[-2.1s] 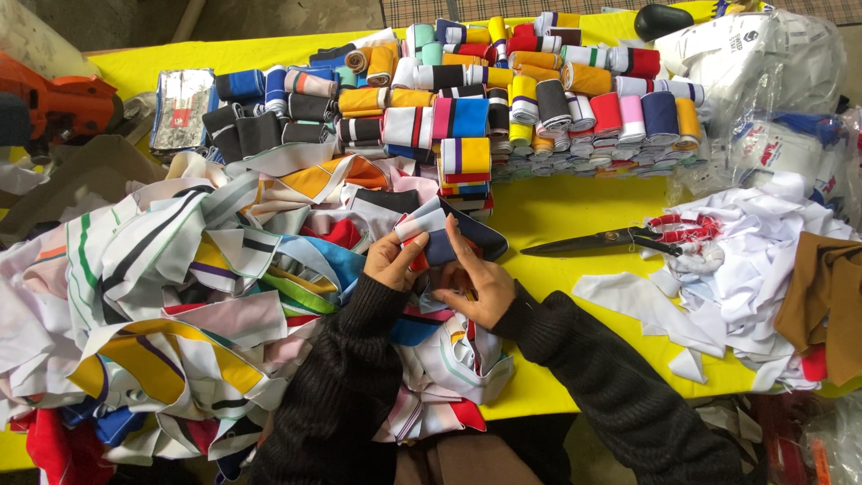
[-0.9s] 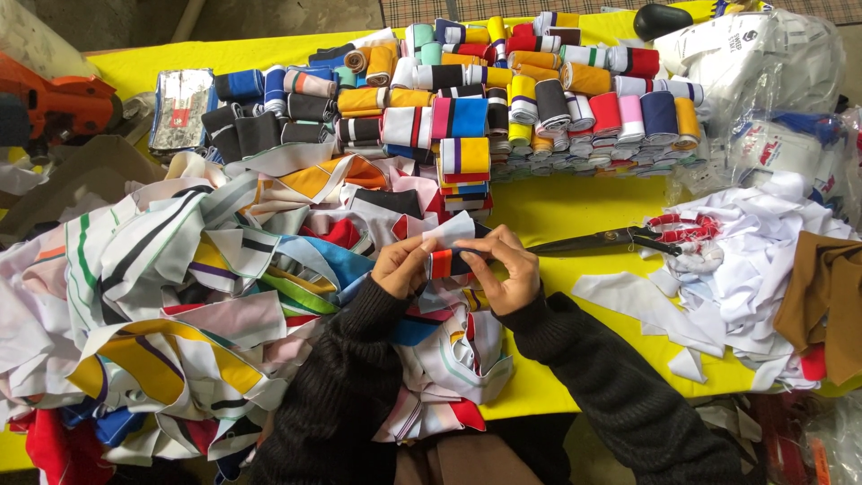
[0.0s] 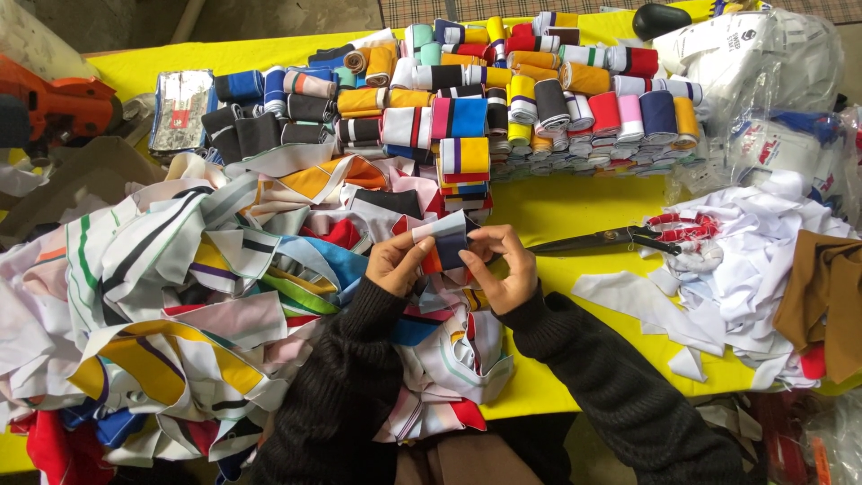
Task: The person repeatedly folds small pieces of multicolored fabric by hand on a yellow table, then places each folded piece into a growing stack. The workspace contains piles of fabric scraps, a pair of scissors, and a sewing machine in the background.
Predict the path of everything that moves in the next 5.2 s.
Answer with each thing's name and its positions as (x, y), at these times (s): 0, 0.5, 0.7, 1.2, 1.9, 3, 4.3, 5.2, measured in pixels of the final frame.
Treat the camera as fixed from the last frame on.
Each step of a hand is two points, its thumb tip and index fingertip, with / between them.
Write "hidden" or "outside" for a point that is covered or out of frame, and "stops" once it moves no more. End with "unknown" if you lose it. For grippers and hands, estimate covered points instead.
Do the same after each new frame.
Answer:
navy, orange and white fabric strip: (443, 244) (440, 244) (440, 246) (438, 249) (446, 252) (450, 252) (447, 248) (451, 265)
left hand: (432, 239)/(440, 221) (436, 246)/(435, 222) (440, 248)/(439, 223) (434, 243)/(434, 225) (435, 262)/(439, 222) (441, 260)/(438, 228) (437, 258)/(430, 223) (418, 263)/(433, 226)
right hand: (464, 252)/(471, 239) (458, 259)/(469, 245) (461, 256)/(470, 246) (457, 269)/(450, 259) (464, 269)/(457, 264) (464, 260)/(466, 257) (455, 277)/(444, 277) (462, 279)/(453, 271)

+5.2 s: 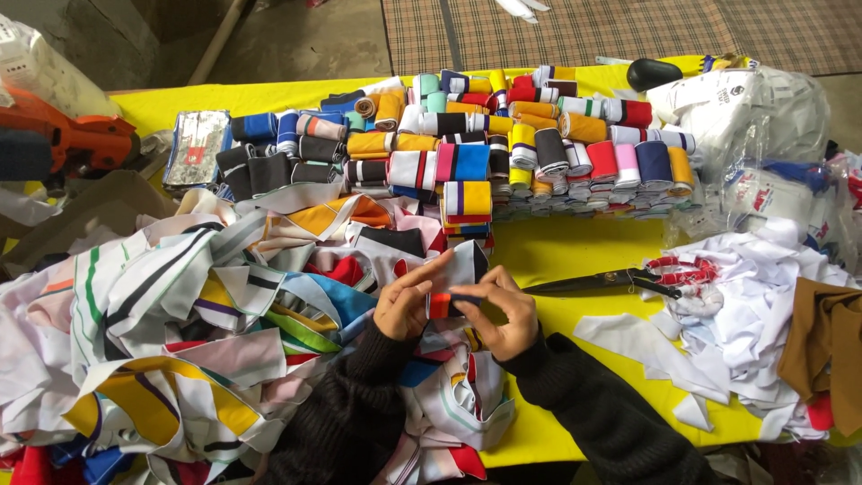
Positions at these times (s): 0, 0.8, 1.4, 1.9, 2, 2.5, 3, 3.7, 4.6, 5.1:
navy, orange and white fabric strip: (454, 288) (454, 281) (451, 286) (451, 292) (454, 291) (451, 288) (453, 290) (439, 302) (448, 280) (452, 281)
left hand: (421, 286)/(436, 251) (446, 281)/(443, 245) (437, 284)/(439, 247) (426, 287)/(439, 246) (448, 293)/(448, 244) (444, 284)/(445, 247) (446, 286)/(443, 243) (429, 282)/(431, 246) (444, 288)/(433, 239) (452, 292)/(443, 242)
right hand: (464, 302)/(456, 294) (473, 281)/(479, 278) (460, 302)/(450, 301) (472, 301)/(462, 289) (470, 294)/(464, 284) (467, 289)/(484, 286) (465, 289)/(471, 282) (460, 321)/(447, 314) (452, 309)/(484, 243) (468, 296)/(452, 290)

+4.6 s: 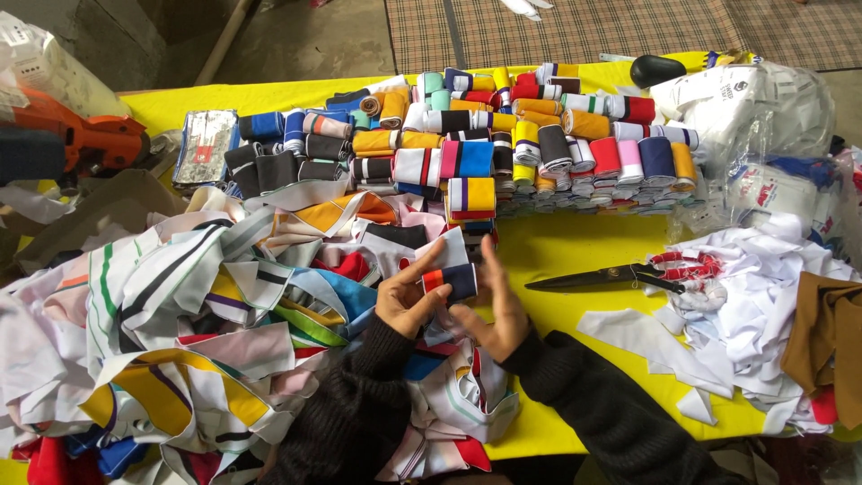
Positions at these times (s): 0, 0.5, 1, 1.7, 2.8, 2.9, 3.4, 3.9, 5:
navy, orange and white fabric strip: (451, 278) (455, 279) (448, 292) (462, 283) (452, 284) (452, 285) (448, 299) (457, 287) (448, 292)
left hand: (446, 286)/(436, 236) (455, 290)/(446, 240) (435, 285)/(445, 239) (462, 296)/(457, 255) (444, 278)/(441, 249) (444, 277)/(442, 247) (439, 297)/(451, 250) (460, 301)/(456, 253) (440, 286)/(442, 242)
right hand: (454, 307)/(487, 241) (470, 294)/(455, 288) (468, 301)/(452, 295) (478, 284)/(483, 273) (449, 312)/(462, 270) (471, 298)/(460, 286) (463, 303)/(454, 298) (474, 287)/(463, 275) (466, 301)/(452, 301)

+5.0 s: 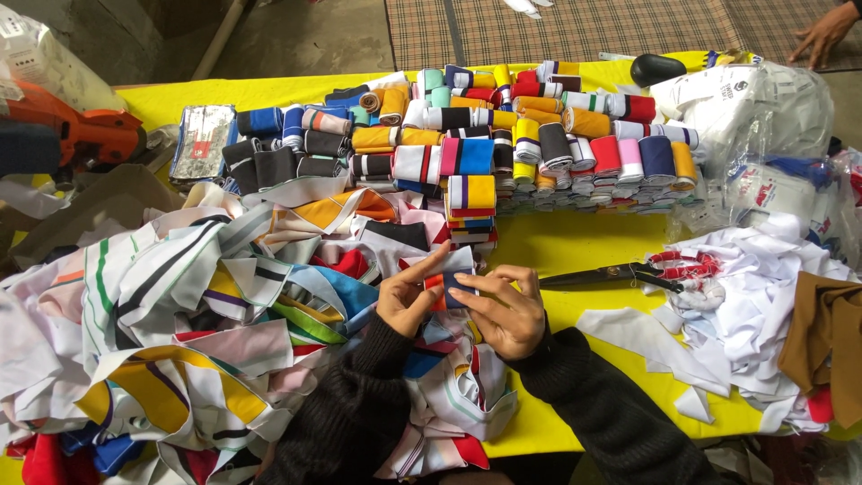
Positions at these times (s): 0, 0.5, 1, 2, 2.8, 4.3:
left hand: (440, 283)/(443, 239) (459, 297)/(459, 256) (459, 287)/(441, 234) (439, 286)/(437, 234) (454, 276)/(451, 240) (439, 278)/(445, 249)
right hand: (466, 297)/(453, 297) (479, 287)/(469, 274) (476, 286)/(464, 272) (465, 298)/(457, 292) (465, 292)/(457, 267) (462, 306)/(451, 302)

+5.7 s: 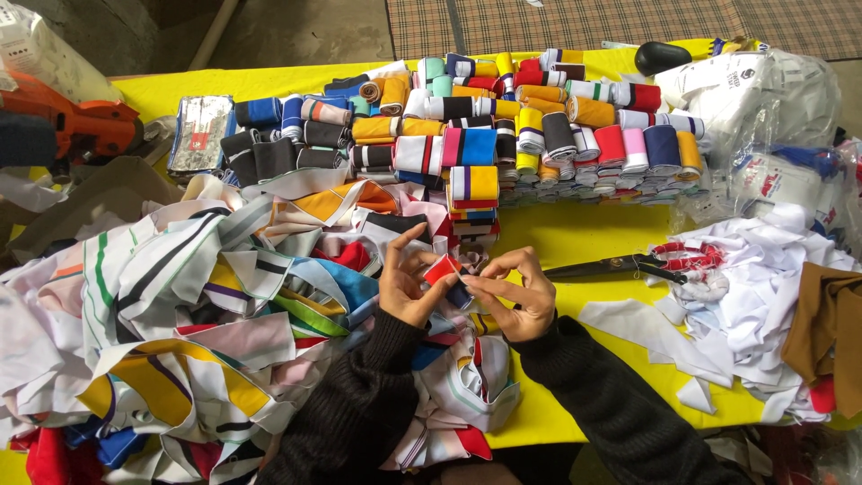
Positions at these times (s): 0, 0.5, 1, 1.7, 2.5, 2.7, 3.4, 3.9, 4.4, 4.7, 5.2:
navy, orange and white fabric strip: (450, 282) (462, 277) (460, 299) (471, 258) (476, 177) (479, 177) (486, 175) stops
blue and pink fabric strip: (430, 352) (430, 352) (430, 352) (430, 352) (430, 352) (430, 352) (430, 352) (430, 352) (494, 271) (515, 265) (483, 301)
left hand: (453, 275)/(418, 223) (468, 291)/(465, 291) (466, 286)/(442, 236) (453, 245)/(429, 226) (456, 166)/(439, 158) (459, 166)/(442, 171) (448, 169)/(439, 172) (441, 239)/(442, 237) (468, 287)/(468, 273) (464, 295)/(459, 284) (470, 289)/(466, 283)
right hand: (469, 286)/(468, 279) (481, 269)/(481, 298) (473, 292)/(468, 301) (486, 258)/(489, 242) (493, 171)/(497, 165) (494, 173)/(498, 168) (514, 180)/(531, 176) (453, 347)/(455, 316) (521, 250)/(518, 255) (550, 245)/(559, 251) (482, 300)/(484, 261)

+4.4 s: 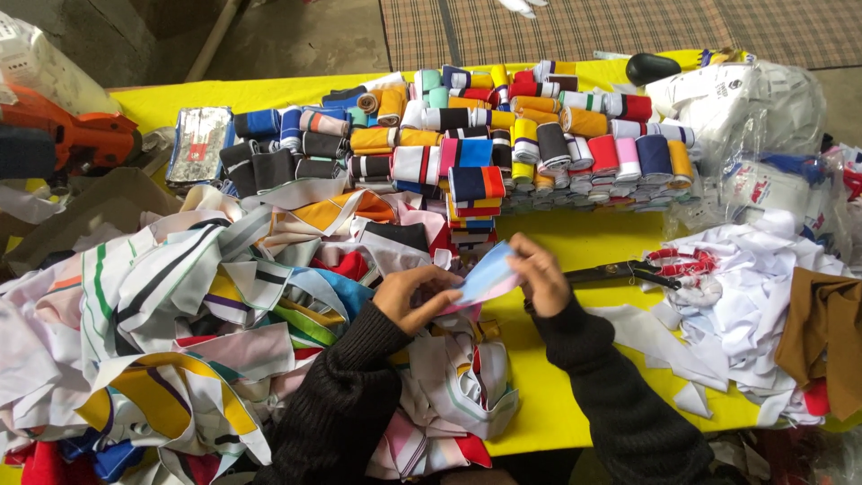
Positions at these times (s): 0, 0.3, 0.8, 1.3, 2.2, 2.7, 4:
blue and pink fabric strip: (485, 279) (505, 272) (474, 309) (487, 286) (471, 285) (462, 274) (458, 277)
left hand: (460, 294)/(460, 280) (456, 303)/(452, 292) (462, 297)/(458, 291) (456, 284)/(448, 264) (467, 290)/(461, 311) (444, 270)/(453, 255) (436, 266)/(446, 271)
right hand: (512, 257)/(509, 262) (540, 252)/(549, 258) (474, 307)/(475, 268) (537, 251)/(539, 280) (463, 308)/(459, 286) (460, 292)/(461, 296) (476, 294)/(461, 271)

